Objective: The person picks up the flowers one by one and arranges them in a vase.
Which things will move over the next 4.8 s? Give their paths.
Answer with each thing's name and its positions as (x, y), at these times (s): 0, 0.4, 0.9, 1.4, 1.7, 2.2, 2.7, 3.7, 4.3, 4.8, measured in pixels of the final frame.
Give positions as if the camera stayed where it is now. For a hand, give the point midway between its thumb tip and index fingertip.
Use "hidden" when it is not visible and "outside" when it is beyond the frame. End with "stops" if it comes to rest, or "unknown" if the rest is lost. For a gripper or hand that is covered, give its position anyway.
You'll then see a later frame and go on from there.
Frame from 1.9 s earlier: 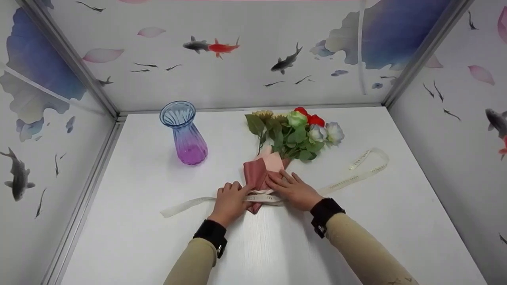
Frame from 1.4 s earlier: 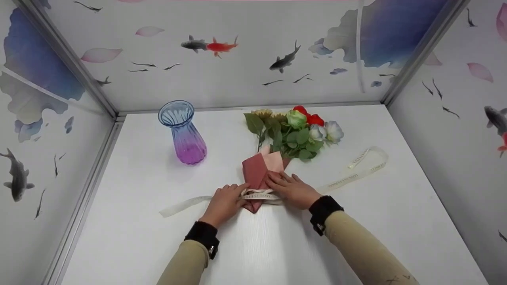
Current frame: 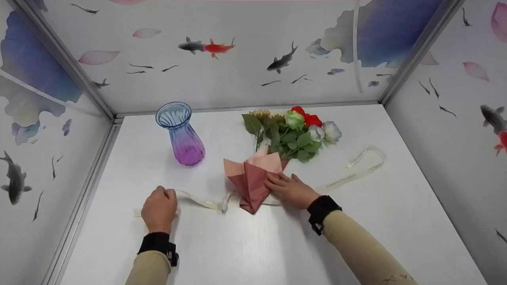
pink wrapping paper: (255, 180) (254, 181) (254, 181) (252, 181) (253, 181) (254, 181) (254, 184) (264, 184) (264, 182) (267, 180)
cream printed ribbon: (215, 206) (187, 209) stops
left hand: (172, 194) (190, 183) (242, 194) (248, 201) (252, 204) (255, 205) (255, 205) (257, 205) stops
right hand: (278, 188) (278, 188) (277, 188) (278, 188) (278, 189) (275, 185) (265, 186) (281, 194) (278, 202) (276, 209)

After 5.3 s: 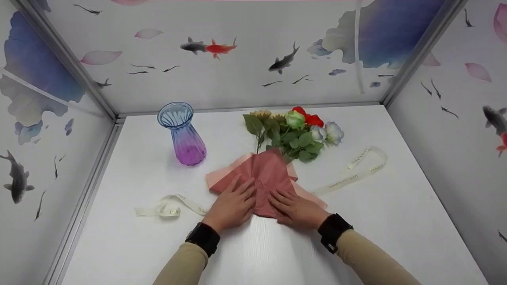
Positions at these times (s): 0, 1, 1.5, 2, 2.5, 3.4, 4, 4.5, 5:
left hand: (259, 201) (252, 202) (252, 201) (252, 199) (251, 199) (251, 199) (252, 203) (255, 210) (255, 210)
right hand: (278, 210) (281, 208) (284, 195) (286, 192) (287, 192) (295, 183) (291, 175) (283, 169) (279, 170)

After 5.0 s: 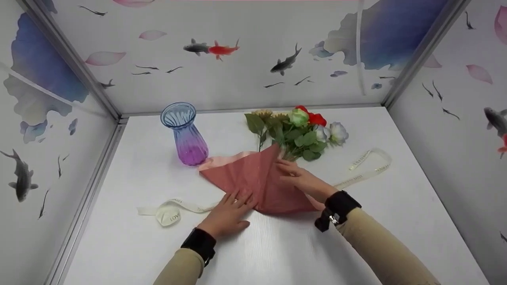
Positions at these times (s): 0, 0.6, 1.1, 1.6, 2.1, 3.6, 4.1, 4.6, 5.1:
pink wrapping paper: (263, 181) (259, 183) (264, 179) (269, 185) (270, 187) (274, 190) stops
left hand: (257, 211) (256, 208) (250, 185) (234, 174) (234, 173) (240, 189) (230, 208) (222, 228) (224, 226)
right hand: (281, 171) (270, 177) (258, 192) (251, 207) (270, 203) (306, 201) (310, 198) (310, 197) unknown

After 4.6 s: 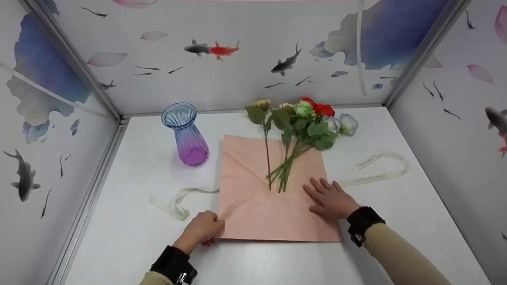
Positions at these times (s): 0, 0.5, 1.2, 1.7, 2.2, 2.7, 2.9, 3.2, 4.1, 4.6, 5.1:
left hand: (223, 228) (225, 226) (245, 220) (246, 221) (246, 221) (237, 192) (224, 171) (207, 158) (187, 145) (188, 140) (189, 133)

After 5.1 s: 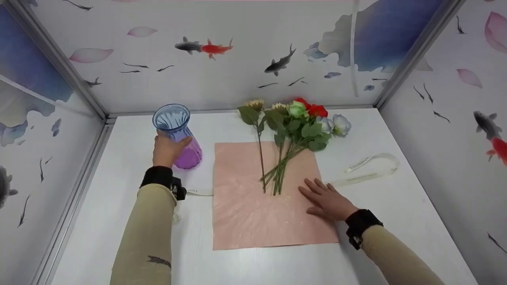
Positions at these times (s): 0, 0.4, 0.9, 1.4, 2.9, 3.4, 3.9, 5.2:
blue and purple glass vase: (180, 138) (180, 141) (181, 148) (182, 156) stops
left hand: (180, 135) (181, 141) (186, 149) (189, 157) stops

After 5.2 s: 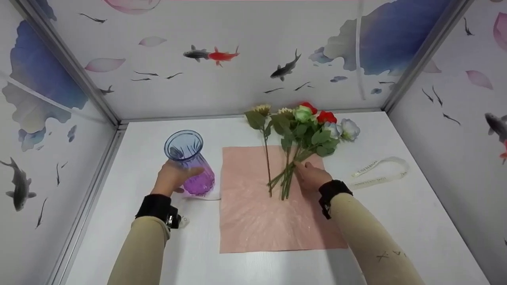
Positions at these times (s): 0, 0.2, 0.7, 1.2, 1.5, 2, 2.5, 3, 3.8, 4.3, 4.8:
red rose with green stem: (314, 139) (316, 140) (316, 141) (316, 141) (316, 141) (319, 144) (320, 145) (320, 145) (330, 137) (332, 138) (338, 137)
right hand: (300, 170) (303, 169) (305, 167) (309, 165) (308, 160) (312, 163) (313, 164) (320, 159) (321, 150) (322, 145) (324, 141)

